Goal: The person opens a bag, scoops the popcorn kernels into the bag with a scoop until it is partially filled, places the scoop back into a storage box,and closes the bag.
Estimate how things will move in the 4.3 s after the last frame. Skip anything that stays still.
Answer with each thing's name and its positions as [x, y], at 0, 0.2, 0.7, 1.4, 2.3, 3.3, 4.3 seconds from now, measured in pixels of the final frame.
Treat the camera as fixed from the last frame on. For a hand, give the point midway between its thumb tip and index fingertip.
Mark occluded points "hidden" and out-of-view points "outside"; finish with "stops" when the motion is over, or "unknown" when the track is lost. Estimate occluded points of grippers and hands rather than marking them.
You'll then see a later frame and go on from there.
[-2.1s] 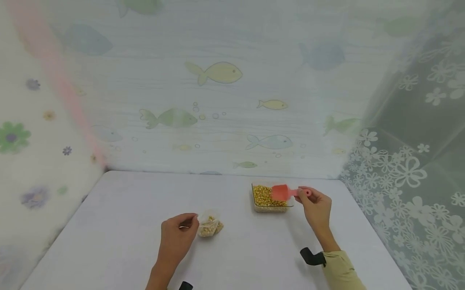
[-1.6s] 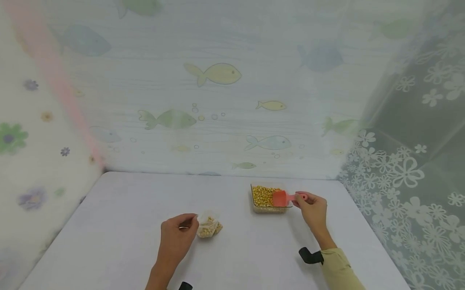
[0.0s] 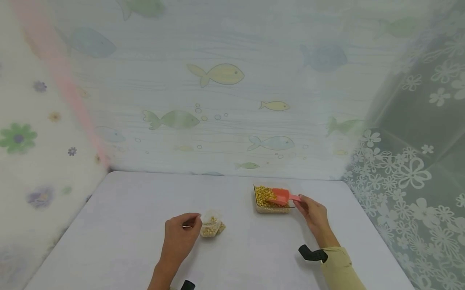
pink plastic scoop: [281, 197] [282, 196] [284, 193] [282, 191] [268, 193] [236, 211] [227, 211]
right hand: [299, 196] [300, 195] [302, 193] [301, 192] [287, 192] [256, 203] [245, 202]

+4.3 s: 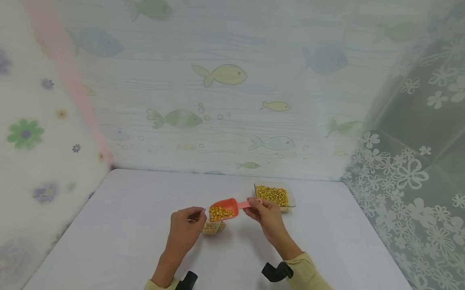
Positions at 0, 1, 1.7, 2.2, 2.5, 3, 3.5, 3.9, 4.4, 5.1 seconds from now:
pink plastic scoop: [228, 209] [226, 204] [226, 204] [249, 194] [274, 193] [293, 195] [285, 198] [284, 198] stops
right hand: [246, 200] [237, 193] [236, 194] [268, 186] [291, 187] [307, 190] [298, 192] [298, 193] [297, 192] [294, 192]

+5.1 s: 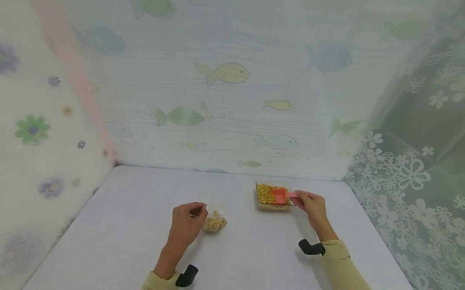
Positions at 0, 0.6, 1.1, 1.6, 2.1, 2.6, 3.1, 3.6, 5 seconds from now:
pink plastic scoop: [282, 195] [283, 195] [282, 194] [279, 194] [263, 199] [242, 202] [231, 201] [228, 203] [227, 207]
right hand: [295, 191] [298, 193] [300, 194] [297, 194] [281, 196] [261, 197] [249, 194] [246, 194] [234, 201]

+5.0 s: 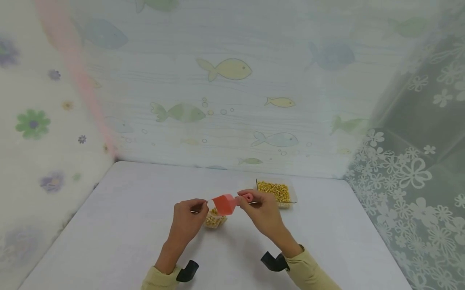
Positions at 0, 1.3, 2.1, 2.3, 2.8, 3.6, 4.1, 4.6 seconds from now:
pink plastic scoop: [228, 204] [295, 194] [289, 192] [287, 192] [284, 192] [285, 192] [280, 192] [274, 192]
right hand: [235, 198] [300, 191] [300, 187] [300, 189] [300, 190] [303, 193] [299, 194] [292, 192]

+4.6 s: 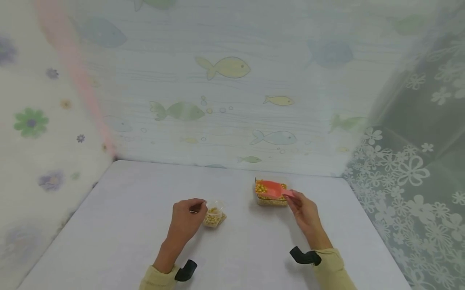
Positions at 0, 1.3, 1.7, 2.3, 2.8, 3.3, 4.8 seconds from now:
pink plastic scoop: [273, 190] [239, 201] [232, 204] [228, 201] [226, 200] [226, 201] [291, 192]
right hand: [291, 190] [259, 196] [250, 197] [247, 194] [243, 192] [236, 194] [302, 189]

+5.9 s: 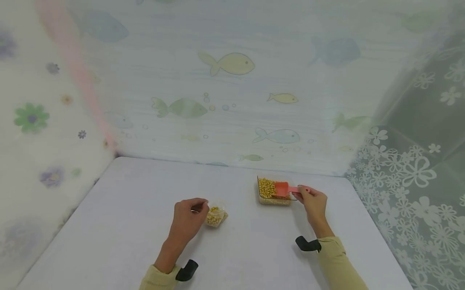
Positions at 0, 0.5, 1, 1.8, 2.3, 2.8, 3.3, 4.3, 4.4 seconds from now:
pink plastic scoop: [284, 189] [282, 189] [282, 190] [284, 190] [284, 191] [281, 192] [274, 194] [239, 207] [237, 207]
right hand: [297, 186] [294, 186] [296, 189] [303, 193] [303, 194] [300, 195] [293, 195] [259, 202] [257, 202]

